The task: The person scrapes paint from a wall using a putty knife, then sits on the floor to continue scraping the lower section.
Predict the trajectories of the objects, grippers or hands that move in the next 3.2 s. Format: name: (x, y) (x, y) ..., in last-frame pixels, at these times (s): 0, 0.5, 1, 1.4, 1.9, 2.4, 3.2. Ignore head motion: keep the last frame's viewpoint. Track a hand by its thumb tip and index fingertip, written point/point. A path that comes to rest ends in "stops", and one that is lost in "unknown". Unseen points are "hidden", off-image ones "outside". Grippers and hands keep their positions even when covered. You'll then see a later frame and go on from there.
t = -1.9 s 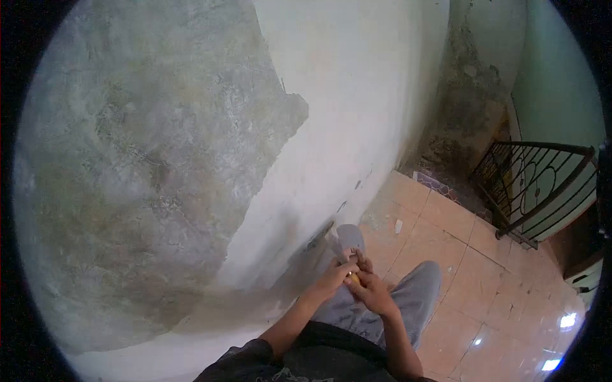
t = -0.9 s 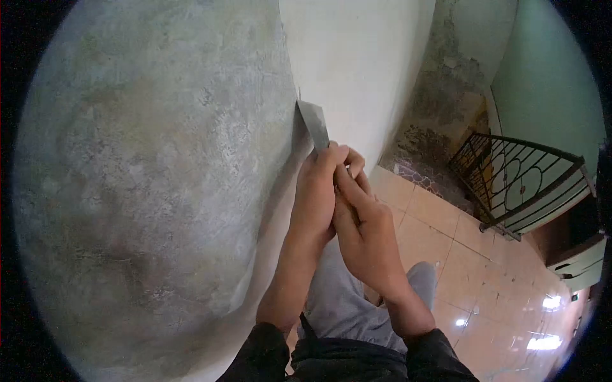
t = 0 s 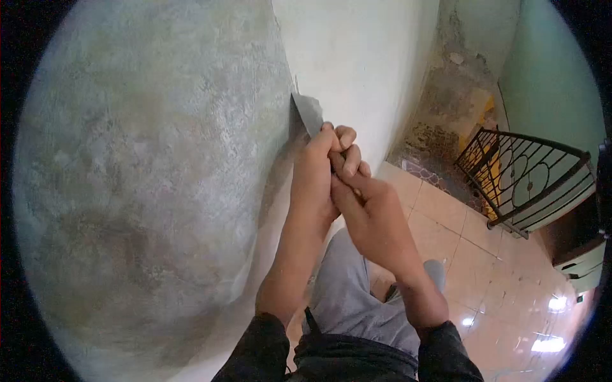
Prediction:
metal putty knife with yellow handle: (314, 127) (319, 121) (318, 121) (319, 128) (324, 120) (318, 114) (435, 288)
left hand: (340, 133)/(339, 139) (343, 128)/(341, 140) (339, 131)/(339, 139) (344, 135)/(340, 140) (343, 112)/(346, 127) (343, 122)/(340, 124) (300, 292)/(303, 285)
right hand: (339, 183)/(332, 171) (343, 176)/(337, 170) (341, 176)/(335, 169) (350, 176)/(343, 172) (353, 174)/(344, 172) (346, 162)/(338, 159) (434, 305)/(427, 313)

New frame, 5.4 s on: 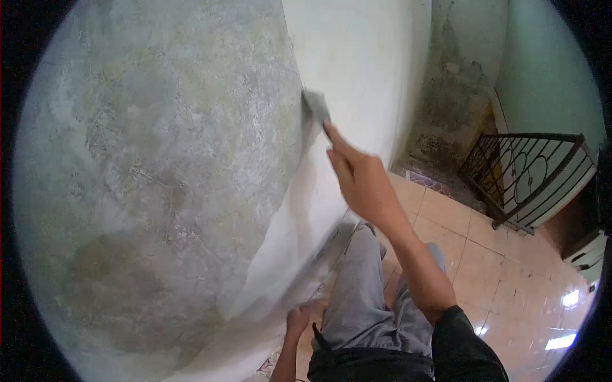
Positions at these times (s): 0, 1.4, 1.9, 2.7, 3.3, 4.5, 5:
left hand: (307, 308)/(302, 308) (347, 126)/(344, 134) (348, 122)/(340, 132) (344, 118)/(343, 123) (355, 120)/(352, 124) (358, 121)/(352, 131) (353, 120)/(348, 129)
right hand: (336, 157)/(332, 131) (347, 157)/(339, 144) (349, 154)/(340, 138) (347, 145)/(338, 132) (359, 144)/(348, 135) (359, 154)/(349, 146) (357, 156)/(348, 139)

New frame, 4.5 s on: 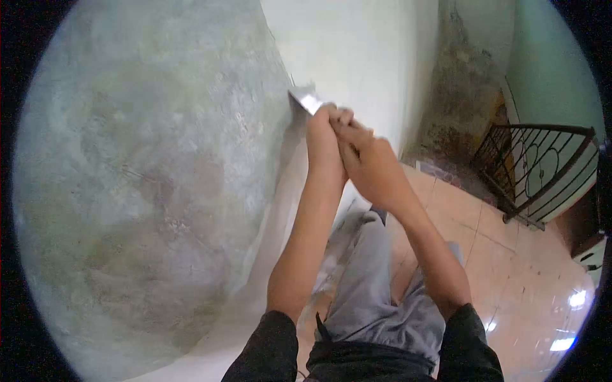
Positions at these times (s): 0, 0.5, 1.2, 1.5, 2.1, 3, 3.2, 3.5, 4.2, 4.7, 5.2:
metal putty knife with yellow handle: (314, 107) (312, 107) (314, 107) (313, 108) (315, 97) (311, 104) (311, 102) (313, 106) (309, 99) (301, 104) (305, 107)
right hand: (340, 143)/(332, 134) (337, 144)/(330, 128) (341, 142)/(329, 129) (340, 140)/(331, 130) (347, 135)/(336, 116) (340, 137)/(330, 127) (340, 138)/(329, 128) (342, 140)/(331, 129) (341, 129)/(328, 115) (335, 136)/(325, 124) (334, 138)/(325, 124)

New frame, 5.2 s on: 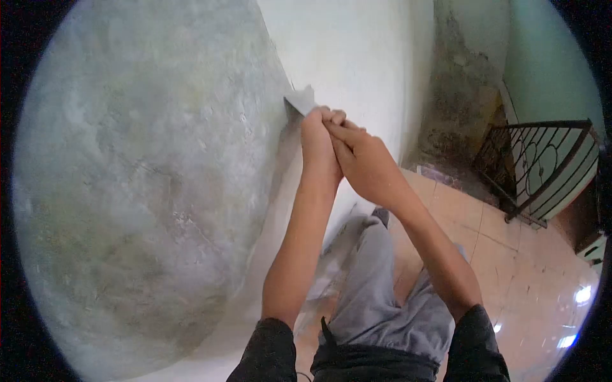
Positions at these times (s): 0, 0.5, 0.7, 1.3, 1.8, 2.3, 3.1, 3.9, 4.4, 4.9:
metal putty knife with yellow handle: (307, 109) (311, 99) (313, 96) (310, 104) (309, 102) (309, 101) (270, 336) (253, 320) (245, 315) (242, 316)
left hand: (331, 107)/(327, 113) (334, 106)/(330, 112) (335, 102)/(331, 106) (337, 106)/(333, 110) (336, 103)/(331, 108) (336, 104)/(331, 109) (235, 323)/(260, 306) (226, 321)/(256, 308) (220, 320)/(250, 316) (218, 321)/(250, 322)
right hand: (334, 136)/(325, 124) (341, 133)/(329, 122) (342, 125)/(329, 117) (343, 130)/(330, 120) (336, 127)/(325, 116) (339, 130)/(328, 118) (300, 347)/(269, 321) (274, 326)/(275, 324) (269, 324)/(271, 317) (268, 322)/(270, 315)

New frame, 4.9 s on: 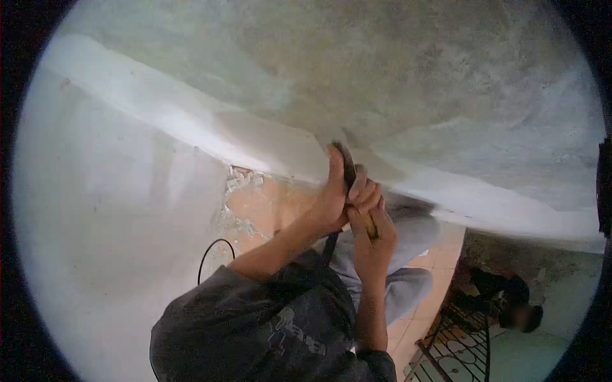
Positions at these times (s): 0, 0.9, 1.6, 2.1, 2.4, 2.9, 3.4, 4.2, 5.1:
metal putty knife with yellow handle: (349, 173) (356, 180) (419, 196) (493, 203) (551, 213) (568, 221) (569, 223) (574, 222) (576, 222)
left hand: (325, 145)/(350, 192) (335, 156)/(355, 203) (440, 196)/(417, 223) (506, 214)/(488, 229) (554, 222)/(544, 229) (560, 235)/(564, 229) (558, 230)/(561, 228) (565, 230)/(569, 225) (566, 226)/(568, 223)
right hand: (355, 208)/(361, 204) (357, 219)/(363, 216) (402, 227)/(387, 229) (475, 227)/(476, 209) (539, 239)/(528, 225) (552, 253)/(538, 249) (554, 259)/(540, 258) (558, 254)/(541, 256) (557, 254)/(542, 256)

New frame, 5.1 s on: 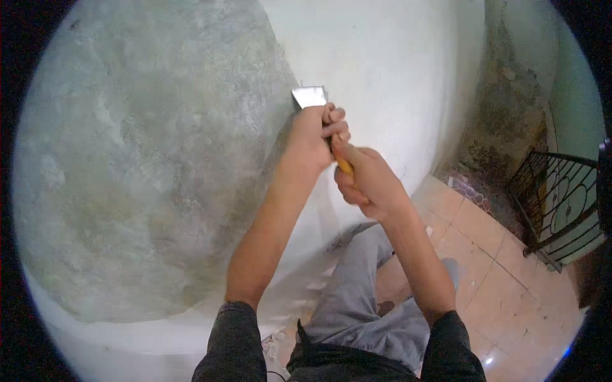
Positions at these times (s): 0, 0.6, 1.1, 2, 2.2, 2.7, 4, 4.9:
metal putty knife with yellow handle: (316, 103) (316, 96) (318, 100) (322, 101) (351, 151) (383, 281) (331, 148) (319, 131)
left hand: (334, 110)/(330, 107) (333, 109)/(322, 108) (341, 107)/(333, 109) (344, 112)/(336, 111) (363, 156)/(368, 153) (388, 271)/(389, 280) (346, 161)/(348, 172) (336, 136)/(328, 154)
right hand: (343, 137)/(340, 164) (339, 133)/(339, 160) (345, 136)/(345, 163) (353, 132)/(352, 162) (374, 179)/(368, 202) (381, 286)/(376, 287) (340, 180)/(342, 179) (328, 164)/(328, 167)

